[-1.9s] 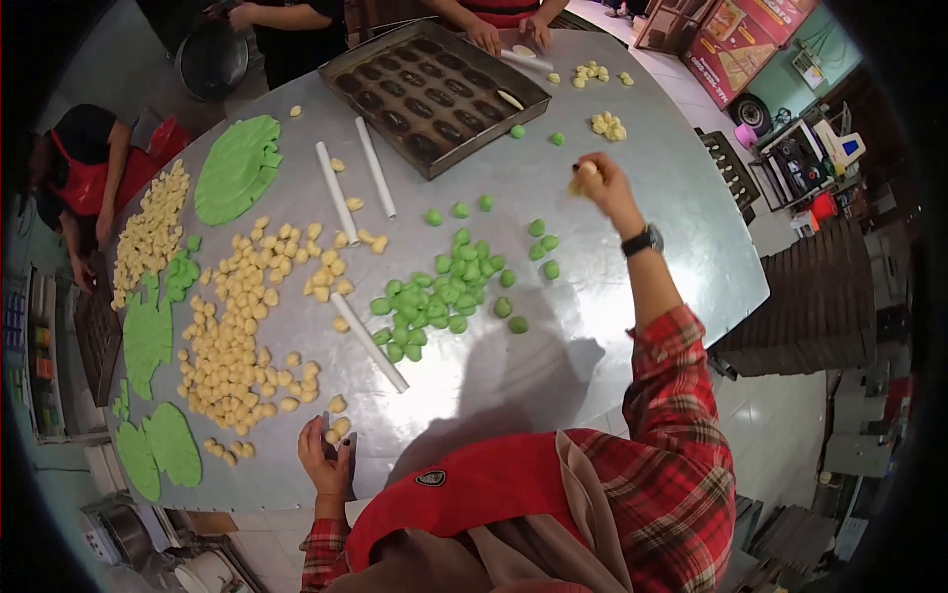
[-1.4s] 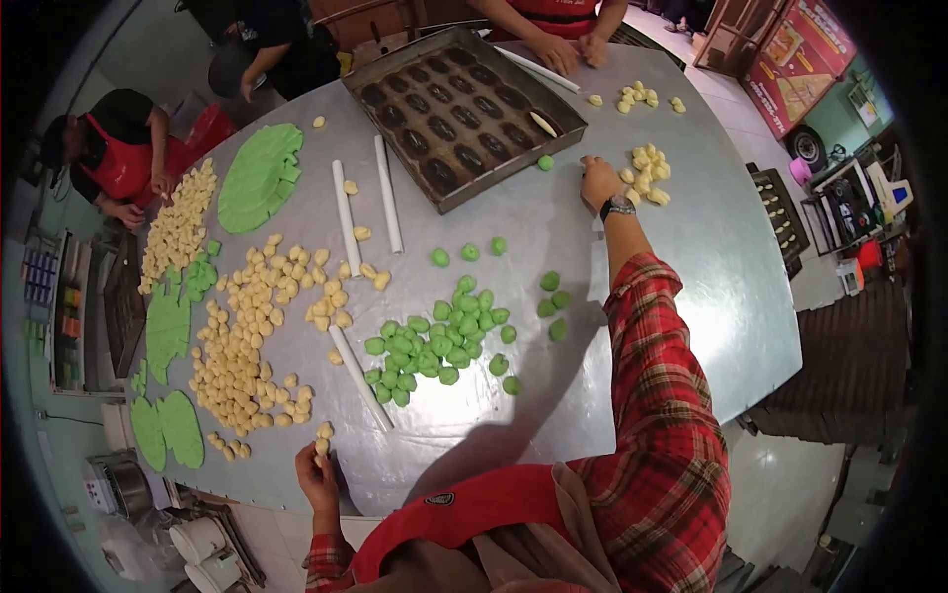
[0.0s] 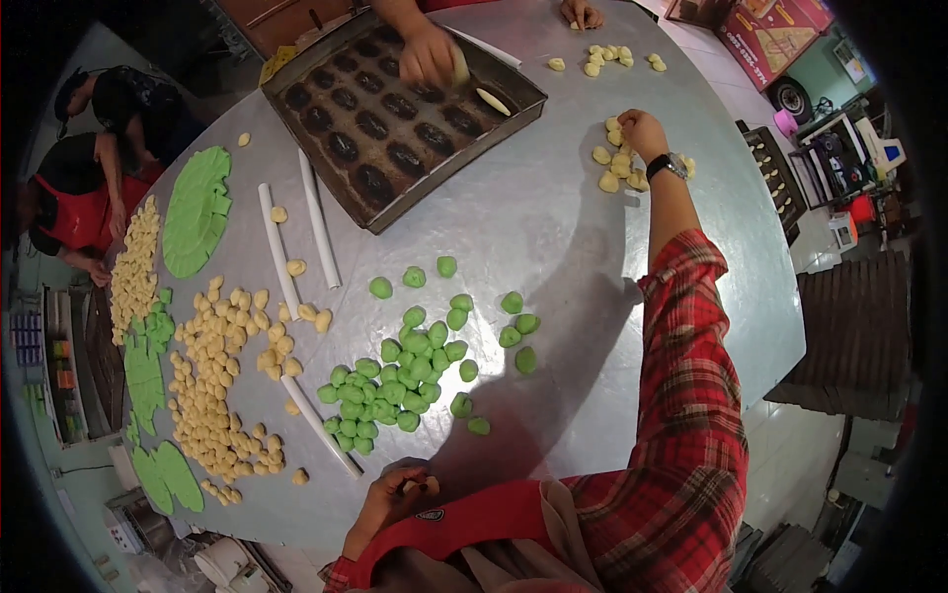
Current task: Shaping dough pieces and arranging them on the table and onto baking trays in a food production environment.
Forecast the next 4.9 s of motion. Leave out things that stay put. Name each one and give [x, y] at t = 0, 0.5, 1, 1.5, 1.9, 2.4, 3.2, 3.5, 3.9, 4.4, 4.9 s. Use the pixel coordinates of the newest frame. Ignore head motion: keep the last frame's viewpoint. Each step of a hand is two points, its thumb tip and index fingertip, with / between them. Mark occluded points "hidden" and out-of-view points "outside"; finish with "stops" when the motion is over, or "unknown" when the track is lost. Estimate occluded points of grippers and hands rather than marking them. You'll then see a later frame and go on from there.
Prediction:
few yellow dough balls: [419, 485] [420, 482] [421, 479] [427, 482] [411, 443] [427, 433] [302, 488] [296, 496] [293, 502] [332, 479] hidden
handful of yellow dough balls: [277, 354] [277, 354] [277, 354] [277, 354] [277, 354] [277, 354] [265, 357] [279, 323] [493, 191] [500, 229] hidden
left hand: [421, 487]/[426, 472] [417, 486]/[420, 466] [397, 468]/[413, 463] [390, 504]/[381, 480] [305, 516]/[299, 502] [293, 504]/[290, 491] [290, 483]/[297, 470] [287, 494]/[291, 478] [280, 497]/[287, 483] [340, 486]/[322, 464] [361, 511]/[348, 492]
right hand: [641, 120]/[638, 105] [589, 120]/[582, 106] [659, 206]/[658, 192] [442, 468]/[423, 459] [413, 441]/[406, 433] [427, 420]/[421, 414] [284, 353]/[280, 327] [290, 287]/[292, 279] [503, 148]/[496, 151] [343, 426]/[327, 414] [456, 232]/[454, 192]

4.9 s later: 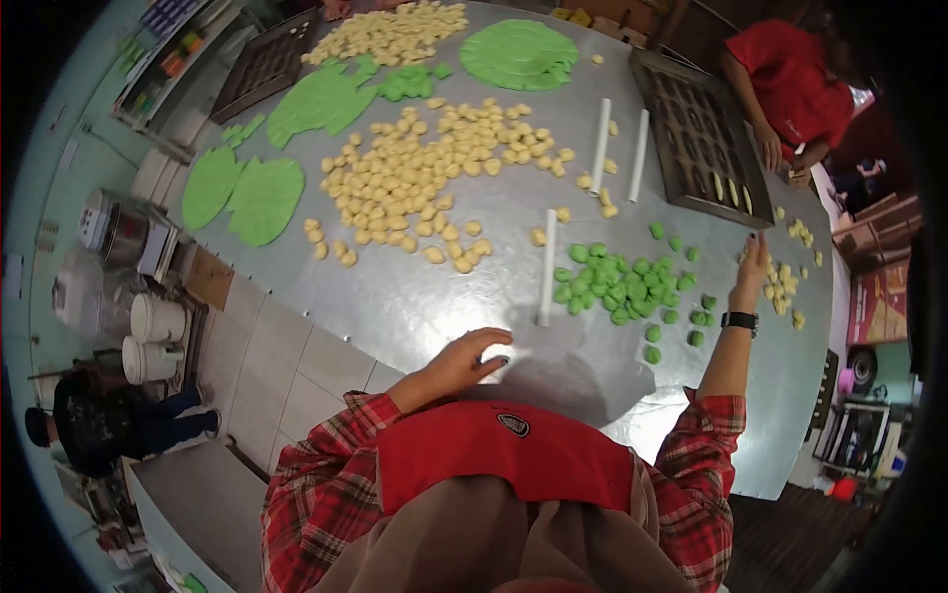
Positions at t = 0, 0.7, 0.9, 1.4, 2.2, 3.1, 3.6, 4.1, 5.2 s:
handful of yellow dough balls: [465, 249] [450, 217] [435, 224] [663, 250] [718, 237] [718, 237] [718, 237] [718, 237] hidden
handful of yellow dough balls: [329, 243] [329, 243] [333, 248] [327, 249] [327, 249] [324, 242] [438, 258] hidden hidden
left hand: [503, 362]/[510, 337] [309, 246]/[301, 225] [323, 238]/[319, 221] [285, 226]/[289, 215] [473, 291]/[490, 287] [322, 254]/[320, 233] [392, 284]/[400, 241] [395, 301]/[408, 273] [259, 170]/[261, 155]
right hand: [728, 242]/[733, 224] [445, 229]/[444, 211] [440, 235]/[443, 219] [700, 242]/[678, 226] [580, 267]/[576, 253] [347, 265]/[344, 252] [485, 248]/[451, 238] [833, 286]/[819, 278] [456, 274]/[449, 272]

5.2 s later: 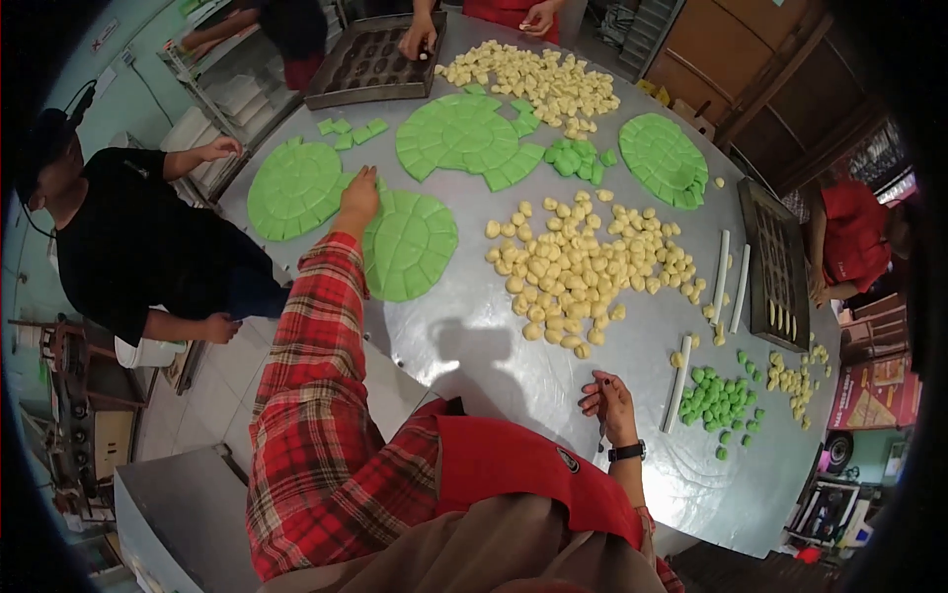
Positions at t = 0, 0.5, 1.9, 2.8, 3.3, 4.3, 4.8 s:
green dough ball: hidden hidden hidden [710, 386] [730, 372] [753, 381] [758, 377]
left hand: [375, 187]/[381, 168] [360, 129]/[357, 111] [563, 409]/[580, 393] [589, 409]/[602, 404] stops
right hand: [607, 380]/[596, 374] [606, 378]/[595, 374] [603, 439]/[608, 417] [705, 400]/[711, 388] [731, 379]/[733, 375] [749, 383]/[751, 377] [742, 393]/[747, 384]

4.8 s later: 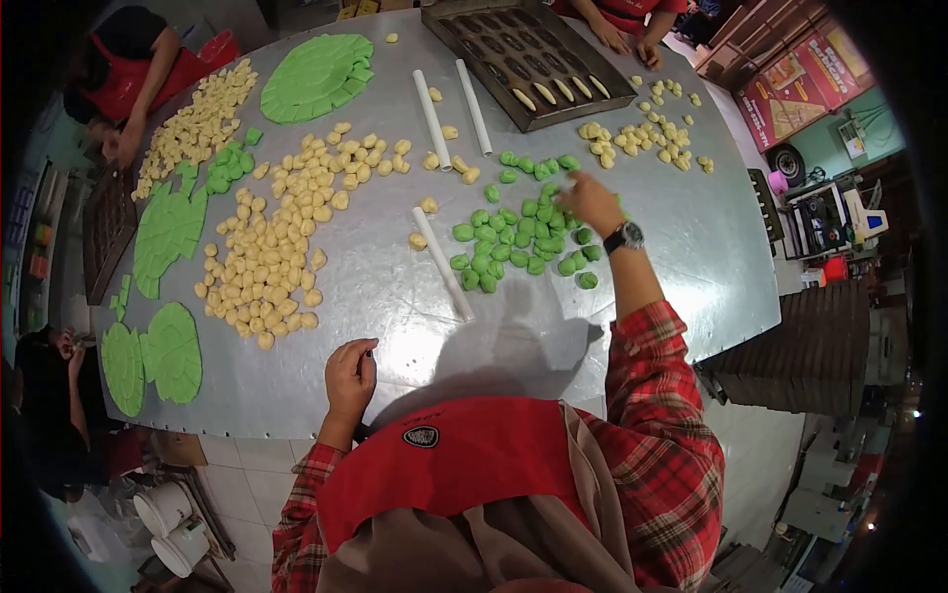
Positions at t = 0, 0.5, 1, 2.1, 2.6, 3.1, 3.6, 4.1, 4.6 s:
green dough strip: hidden hidden [157, 373] [164, 375] [184, 391] [216, 421] [327, 399] [324, 402] [348, 291]
left hand: [367, 356]/[373, 344] [368, 354]/[374, 342] [312, 350]/[305, 340] [181, 363]/[170, 364] [190, 397]/[194, 396] [246, 438]/[251, 435] [371, 412]/[382, 400] [397, 428]/[402, 424] [377, 432]/[381, 422]
right hand: [569, 194]/[570, 180] [560, 243]/[558, 225] [607, 257]/[604, 234] [486, 359]/[473, 351] [486, 359]/[473, 350] [469, 361]/[454, 357] [378, 364]/[369, 363] [328, 416]/[331, 407] [356, 308]/[357, 290]

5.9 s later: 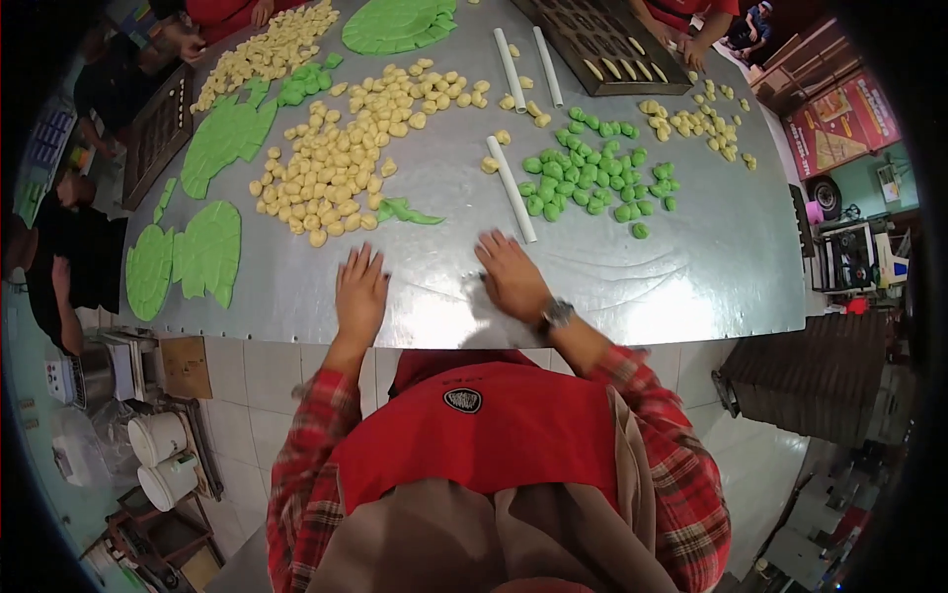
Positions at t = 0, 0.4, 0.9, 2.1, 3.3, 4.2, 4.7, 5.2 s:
white rolling pin: [512, 188] [512, 188] [512, 188] [512, 188] [512, 188] [512, 188] [499, 91] [469, 25]
green dough strip: [406, 212] [406, 212] [414, 214] [455, 279] hidden hidden hidden hidden
left hand: [393, 272]/[393, 250] [403, 280]/[399, 260] [419, 225]/[437, 202] [441, 276]/[452, 279] [419, 258]/[411, 231] [537, 286]/[541, 236] [455, 267]/[461, 255] [452, 273]/[460, 261]
right hand: [478, 275]/[470, 249] [488, 306]/[480, 287] [562, 155]/[558, 146] [453, 289]/[442, 267] [475, 271]/[468, 243] [566, 195]/[566, 187] [517, 129]/[516, 112] [501, 75]/[510, 65]

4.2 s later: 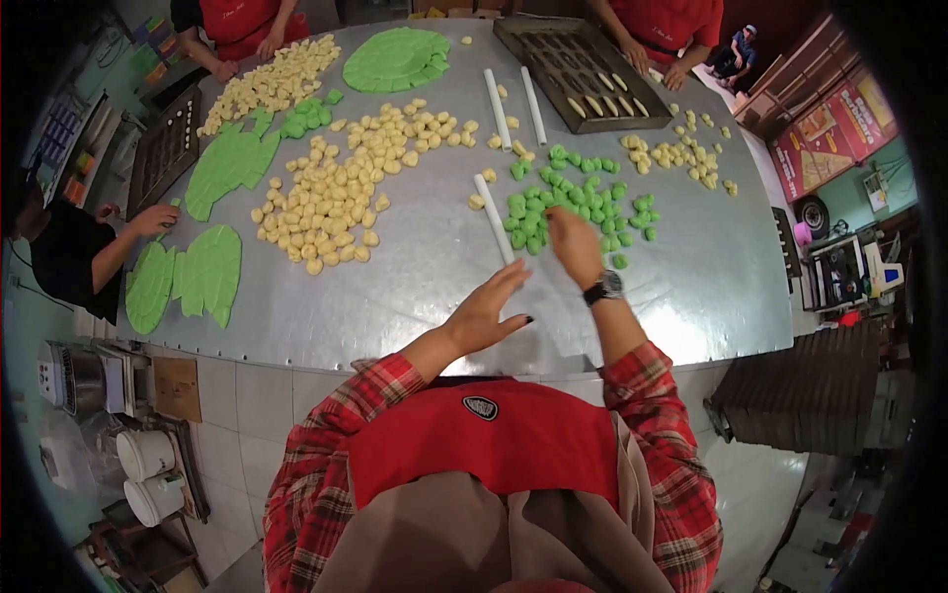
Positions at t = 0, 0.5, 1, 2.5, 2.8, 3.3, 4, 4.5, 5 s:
white rolling pin: [495, 221] [481, 133] [453, 71] stops
white rolling pin: [498, 108] [498, 108] [492, 102] [463, 107] [461, 98] [503, 77] stops
white rolling pin: [533, 105] [533, 105] [533, 105] [533, 105] [468, 94] [489, 100] [515, 80] stops
yellow dough ball: [501, 90] [501, 90] [501, 90] [505, 133] [449, 103] hidden hidden hidden hidden
yellow dough pieces: [523, 151] [523, 151] [523, 151] [523, 151] [523, 151] [523, 151] [485, 109] [431, 88] [458, 101]
left hand: [517, 316]/[520, 268] [442, 300]/[447, 288] [439, 305]/[447, 294] [440, 306]/[447, 295] [438, 304]/[447, 294] [439, 303]/[447, 292] [439, 304]/[447, 292] [441, 307]/[448, 293] [445, 294]/[451, 284]
right hand: [545, 230]/[546, 222] [500, 169]/[500, 152] [488, 116]/[496, 107] [511, 140]/[506, 133] [465, 101]/[462, 102] [507, 118]/[509, 116] [488, 121]/[482, 115] [443, 96]/[439, 94] [484, 172]/[485, 168]

